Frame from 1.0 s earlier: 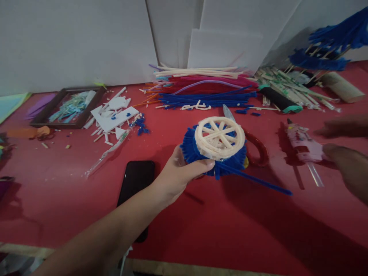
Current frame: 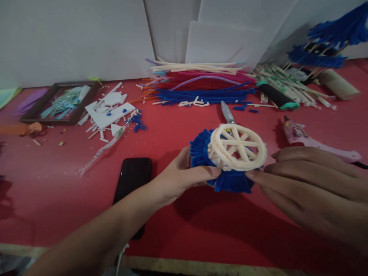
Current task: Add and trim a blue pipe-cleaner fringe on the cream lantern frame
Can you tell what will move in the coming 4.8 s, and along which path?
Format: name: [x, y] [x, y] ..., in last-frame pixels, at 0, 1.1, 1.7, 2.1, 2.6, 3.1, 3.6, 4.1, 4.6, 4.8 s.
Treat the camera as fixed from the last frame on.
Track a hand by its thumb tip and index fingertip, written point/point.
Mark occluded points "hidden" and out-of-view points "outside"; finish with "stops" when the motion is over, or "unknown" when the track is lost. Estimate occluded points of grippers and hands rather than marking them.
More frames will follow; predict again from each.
cream lantern frame with blue fringe: [231, 153] [228, 152] [224, 150] [225, 150] [218, 145] [214, 141] [213, 140] [211, 139] stops
left hand: [230, 177]/[222, 149] [229, 182]/[210, 148] [234, 182]/[216, 150] [228, 174]/[201, 143] [222, 168]/[196, 143] [221, 165]/[197, 137] [228, 167]/[209, 141] [220, 159]/[200, 140] [222, 161]/[204, 140] [219, 158]/[202, 141]
right hand: [265, 185]/[247, 180] [252, 184]/[236, 184] [246, 194]/[231, 182] [242, 179]/[233, 181] [245, 165]/[244, 181] [254, 158]/[241, 170] [236, 158]/[231, 166] [229, 156]/[232, 165] [227, 154]/[225, 161] [228, 156]/[228, 164]

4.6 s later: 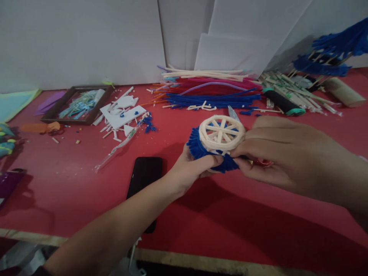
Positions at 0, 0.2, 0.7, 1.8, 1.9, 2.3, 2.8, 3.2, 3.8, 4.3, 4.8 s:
cream lantern frame with blue fringe: [219, 140] [220, 139] [221, 140] [220, 138] [220, 138] [224, 140] [217, 137] [222, 138] [225, 143] [219, 138] [215, 135]
long blue pipe cleaner piece: hidden hidden hidden hidden hidden [264, 172] [246, 161] [259, 171] [256, 175] [246, 162] [245, 156]
left hand: [233, 159]/[213, 141] [229, 157]/[211, 142] [234, 161]/[220, 139] [232, 156]/[208, 139] [232, 156]/[209, 140] [235, 160]/[220, 140] [228, 153]/[212, 136] [233, 158]/[222, 141] [235, 162]/[220, 142] [229, 155]/[205, 138] [226, 151]/[202, 137]
right hand: [237, 153]/[235, 159] [239, 155]/[238, 163] [241, 152]/[242, 163] [243, 151]/[238, 156] [243, 151]/[237, 157] [234, 165]/[248, 167] [252, 147]/[252, 145] unknown

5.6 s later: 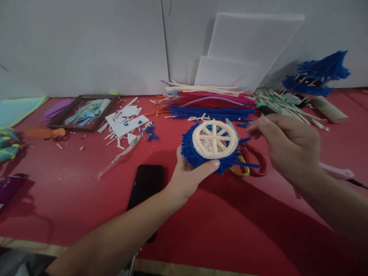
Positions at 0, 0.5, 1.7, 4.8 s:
cream lantern frame with blue fringe: [212, 144] [214, 145] [215, 148] [223, 153]
long blue pipe cleaner piece: [243, 164] hidden [254, 173] [256, 183]
left hand: [222, 162]/[195, 141] [226, 162]/[199, 141] [225, 168]/[199, 145] [231, 176]/[205, 151]
right hand: [259, 121]/[249, 135] [236, 165]/[232, 164] [232, 163]/[232, 168] unknown

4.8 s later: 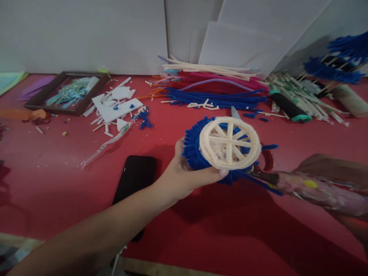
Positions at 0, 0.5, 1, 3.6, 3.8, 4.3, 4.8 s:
pink hot glue gun: hidden [314, 188] [314, 184] [316, 153] stops
long blue pipe cleaner piece: [262, 184] [264, 191] [263, 190] [256, 173] [247, 170] [269, 162] [270, 164]
left hand: [233, 174]/[203, 143] [233, 175]/[203, 141] [232, 174]/[203, 139] [227, 160]/[200, 138] [229, 162]/[200, 138] [229, 164]/[201, 137] [229, 166]/[203, 138]

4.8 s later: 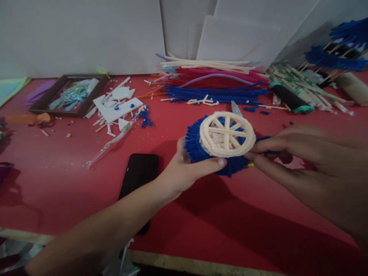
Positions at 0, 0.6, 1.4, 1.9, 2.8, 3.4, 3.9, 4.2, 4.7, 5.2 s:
long blue pipe cleaner piece: [270, 156] hidden hidden [274, 156] [275, 158] [276, 160] [274, 158] [272, 157] [254, 150] [260, 150]
left hand: [230, 159]/[204, 134] [231, 162]/[208, 134] [232, 164]/[206, 137] [236, 161]/[208, 133] [235, 162]/[213, 134] [241, 164]/[214, 136] [233, 164]/[208, 136] [233, 161]/[206, 133] [230, 157]/[200, 132] [228, 154]/[201, 134]
right hand: [259, 151]/[252, 153] [251, 153]/[252, 149] [263, 168]/[253, 166] [268, 169]/[260, 162] [247, 162]/[236, 158] [247, 158]/[252, 158] [246, 153]/[249, 153] [245, 160]/[251, 149] [255, 145]/[259, 150] [331, 93]/[323, 130]

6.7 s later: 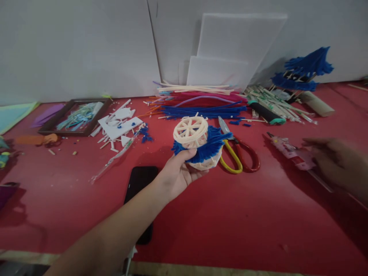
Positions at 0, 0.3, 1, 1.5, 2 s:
cream lantern frame with blue fringe: [197, 141] [199, 143] [203, 145] [205, 141] [208, 142]
long blue pipe cleaner piece: [224, 136] [232, 145] [236, 154] [238, 156] [238, 160]
left hand: [198, 148]/[197, 143] [208, 153]/[196, 137] [214, 160]/[192, 144] [215, 161]/[196, 147] [214, 160]/[188, 146]
right hand: [310, 150]/[302, 141] [283, 139]/[272, 133] [225, 151]/[224, 157] [227, 150]/[224, 160] [230, 150]/[233, 162]

